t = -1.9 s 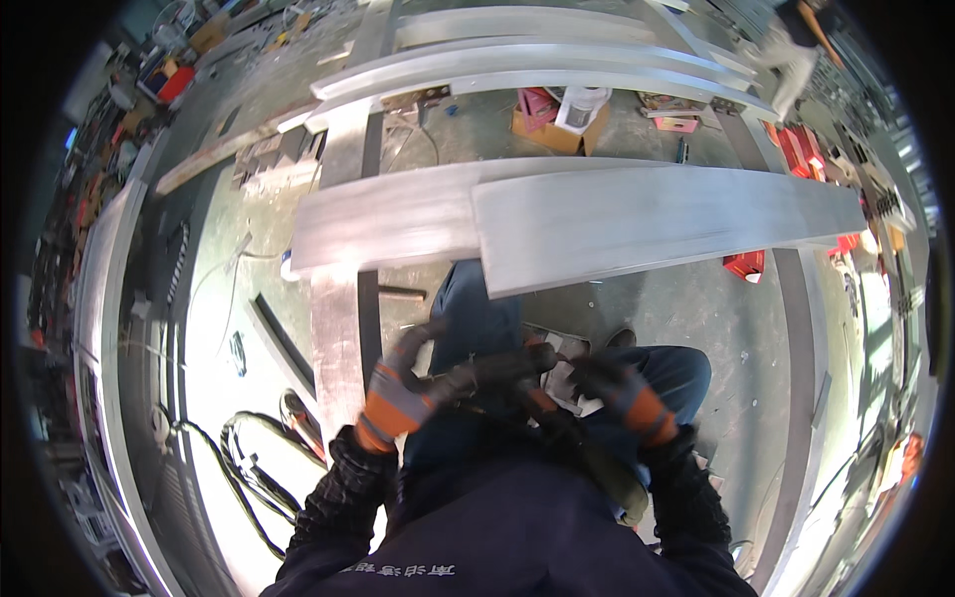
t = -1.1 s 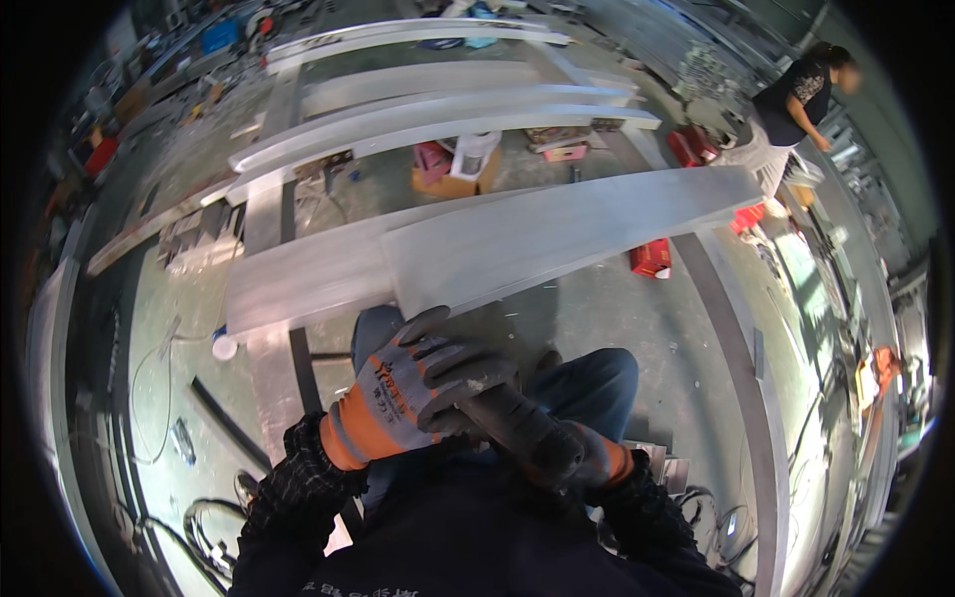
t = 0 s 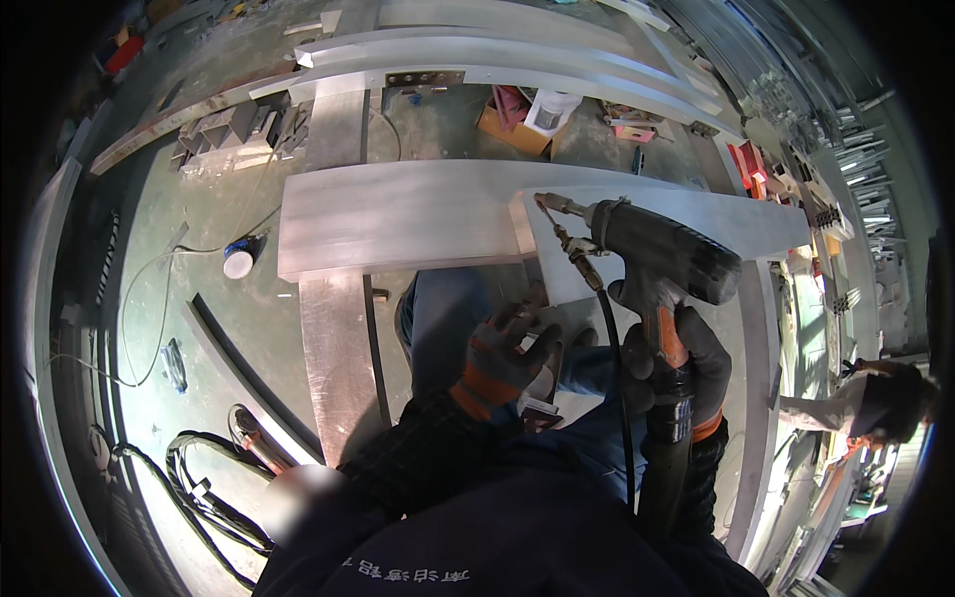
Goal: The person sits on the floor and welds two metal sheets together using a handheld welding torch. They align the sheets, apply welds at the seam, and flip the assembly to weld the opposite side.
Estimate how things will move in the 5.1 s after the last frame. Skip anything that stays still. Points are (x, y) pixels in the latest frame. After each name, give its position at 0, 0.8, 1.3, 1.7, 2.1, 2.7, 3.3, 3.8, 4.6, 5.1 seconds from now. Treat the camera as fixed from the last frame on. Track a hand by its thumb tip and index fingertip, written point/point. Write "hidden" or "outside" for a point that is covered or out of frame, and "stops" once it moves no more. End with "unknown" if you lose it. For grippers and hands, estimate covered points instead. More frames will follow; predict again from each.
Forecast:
black handheld welding torch: (660, 260) (648, 249) (644, 247) (646, 249) (642, 248) (641, 251) (646, 264) (647, 275) (648, 293) (650, 305)
left hand: (546, 346)/(556, 331) (542, 345)/(563, 328) (546, 346)/(563, 329) (544, 347)/(562, 330) (544, 345)/(561, 330) (555, 343)/(564, 330) (561, 342)/(564, 328) (551, 346)/(568, 324) (562, 345)/(565, 332) (567, 345)/(564, 332)
right hand: (696, 303)/(641, 320) (686, 291)/(636, 311) (683, 289)/(632, 318) (684, 291)/(630, 311) (680, 291)/(627, 319) (678, 300)/(624, 327) (682, 307)/(626, 338) (679, 329)/(621, 333) (681, 349)/(618, 345) (679, 358)/(622, 359)

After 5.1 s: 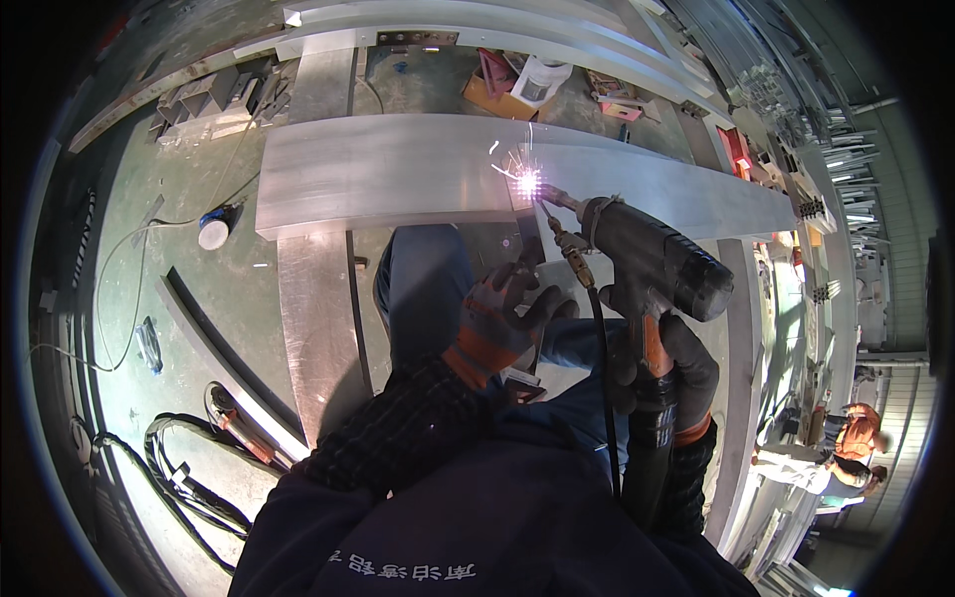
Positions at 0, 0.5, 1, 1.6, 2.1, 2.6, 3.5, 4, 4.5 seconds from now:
black handheld welding torch: (652, 264) (650, 278) (651, 294) (654, 311) (655, 324) (657, 337) (658, 355) (660, 369) (705, 395)
left hand: (558, 310)/(556, 295) (556, 298)/(536, 286) (569, 316)/(560, 295) (572, 327)/(567, 303) (581, 338)/(575, 306) (583, 350)/(573, 327) (574, 362)/(593, 357) (582, 389)/(581, 360) (583, 387)/(578, 375)
right hand: (683, 319)/(622, 321) (680, 331)/(618, 322) (677, 351)/(617, 325) (683, 360)/(621, 333) (674, 384)/(624, 345) (681, 383)/(624, 364) (665, 420)/(629, 384) (674, 425)/(623, 400) (691, 457)/(666, 400)

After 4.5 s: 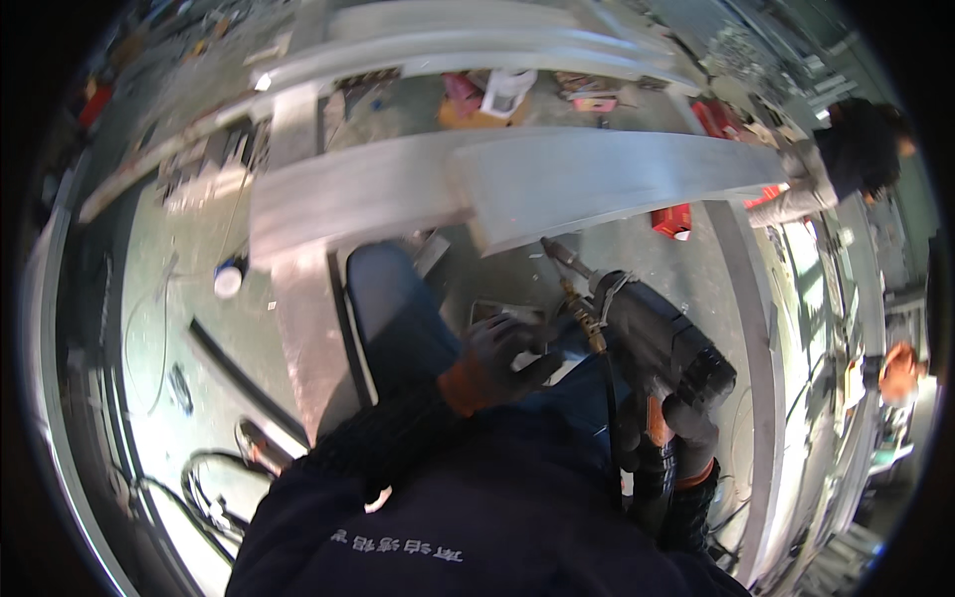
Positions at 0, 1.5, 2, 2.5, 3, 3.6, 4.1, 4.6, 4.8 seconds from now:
black handheld welding torch: (657, 337) (750, 345) (708, 327) (552, 370) (521, 383) (528, 365) stops
long aluminium box beam: (634, 175) (671, 148) (660, 144) (648, 122) (634, 140) (608, 148) (625, 151) (628, 170) (633, 163)
left hand: (553, 360)/(542, 348) (545, 203)/(524, 150) (531, 183)/(527, 134) (537, 176)/(519, 147) (534, 192)/(513, 126) (578, 204)/(552, 144) (562, 228)/(555, 162) (546, 208)/(543, 146) (518, 200)/(516, 140)
right hand: (674, 414)/(641, 360) (746, 399)/(715, 370) (704, 384)/(680, 357) (575, 380)/(563, 374) (544, 399)/(533, 393) (674, 182)/(635, 172) (680, 174)/(635, 156) (662, 184)/(622, 193) (618, 245)/(594, 248)

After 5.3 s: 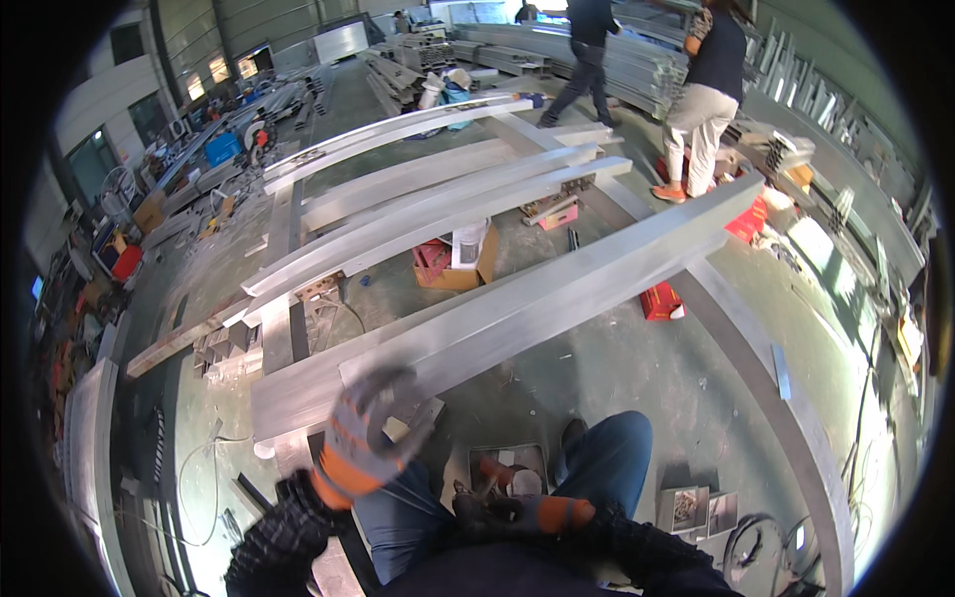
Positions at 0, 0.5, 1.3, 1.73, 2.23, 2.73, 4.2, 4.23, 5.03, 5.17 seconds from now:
black handheld welding torch: (489, 510) (503, 494) (562, 363) (434, 399) (405, 395) (404, 391) (414, 396) (416, 397) (410, 406) (403, 409)
left hand: (424, 431)/(409, 373) (418, 498)/(401, 479) outside/(600, 565) outside/(538, 591) outside/(504, 578) (464, 593)/(505, 573) outside/(508, 579) outside/(513, 579) (451, 496)/(467, 474) (436, 427)/(447, 408)
right hand: (491, 524)/(477, 513) (520, 511)/(510, 495) (627, 430)/(559, 406) (456, 463)/(450, 408) (414, 448)/(415, 434) (411, 441)/(417, 426) (423, 450)/(429, 423) (423, 451)/(431, 422) (413, 482)/(436, 425) (408, 477)/(431, 433)

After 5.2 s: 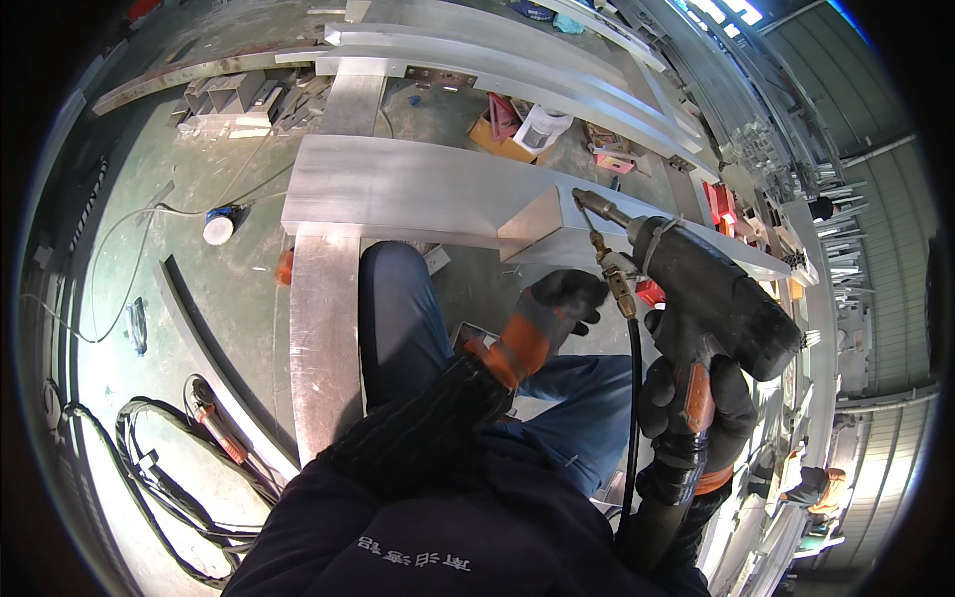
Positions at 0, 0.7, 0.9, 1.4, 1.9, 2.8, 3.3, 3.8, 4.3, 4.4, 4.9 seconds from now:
black handheld welding torch: (710, 298) (694, 285) (691, 283) (685, 283) (689, 296) (694, 322) (693, 341) (744, 388) (600, 380) (550, 374) (513, 375)
long aluminium box beam: (707, 242) (707, 242) (707, 242) (707, 242) (707, 242) (707, 242) (707, 242) (707, 242) (707, 242) (707, 242) (755, 281)
left hand: (594, 306)/(600, 291) (580, 257)/(587, 267) (576, 256)/(585, 265) (572, 255)/(583, 260) (573, 249)/(585, 260) (571, 247)/(585, 264) (569, 253)/(583, 265) (569, 272)/(572, 275) (424, 289)/(436, 257) (442, 290)/(448, 248) (671, 266)/(686, 192)
right hand: (736, 370)/(675, 324) (725, 359)/(670, 324) (717, 363)/(674, 321) (721, 355)/(660, 319) (712, 367)/(668, 337) (714, 388)/(669, 366) (711, 400)/(659, 374) (745, 455)/(695, 385) (601, 406)/(565, 390) (558, 392)/(529, 378) (522, 378)/(502, 376)

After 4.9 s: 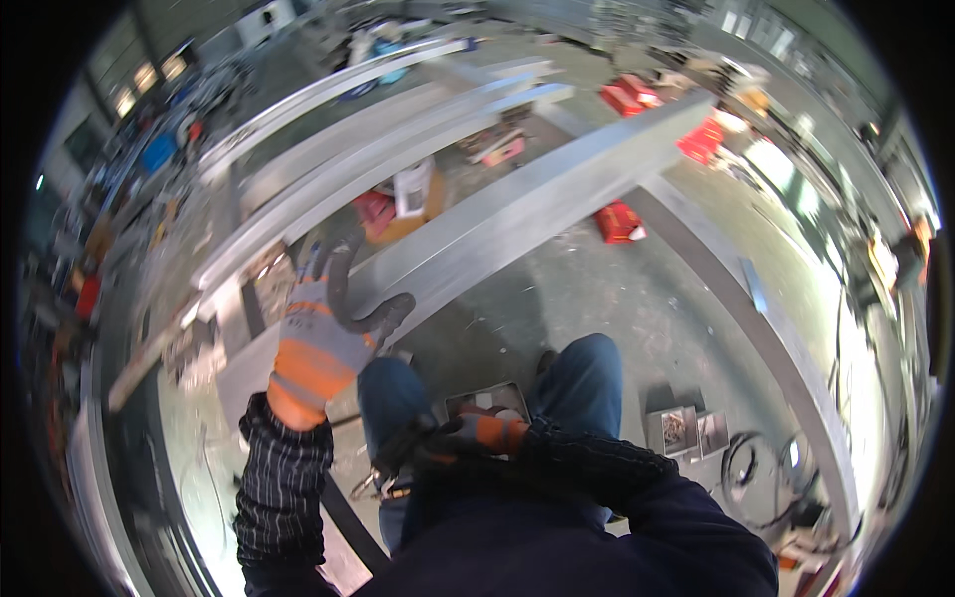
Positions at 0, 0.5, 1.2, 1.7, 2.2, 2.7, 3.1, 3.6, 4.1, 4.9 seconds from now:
long aluminium box beam: (537, 206) (562, 194) (599, 170) (691, 72) (309, 255) (422, 216) (498, 227) (532, 188) (560, 192) (563, 194)
left hand: (404, 306)/(357, 236) (430, 310)/(394, 268) (429, 377)/(395, 310) unknown
right hand: (447, 446)/(437, 451) (538, 249)/(492, 264) (655, 180)/(600, 147) (744, 58)/(712, 37) (580, 214)/(653, 129) (527, 237)/(473, 210) (642, 182)/(616, 178) (614, 149)/(608, 153) (632, 172)/(635, 187) (757, 307)/(759, 309)

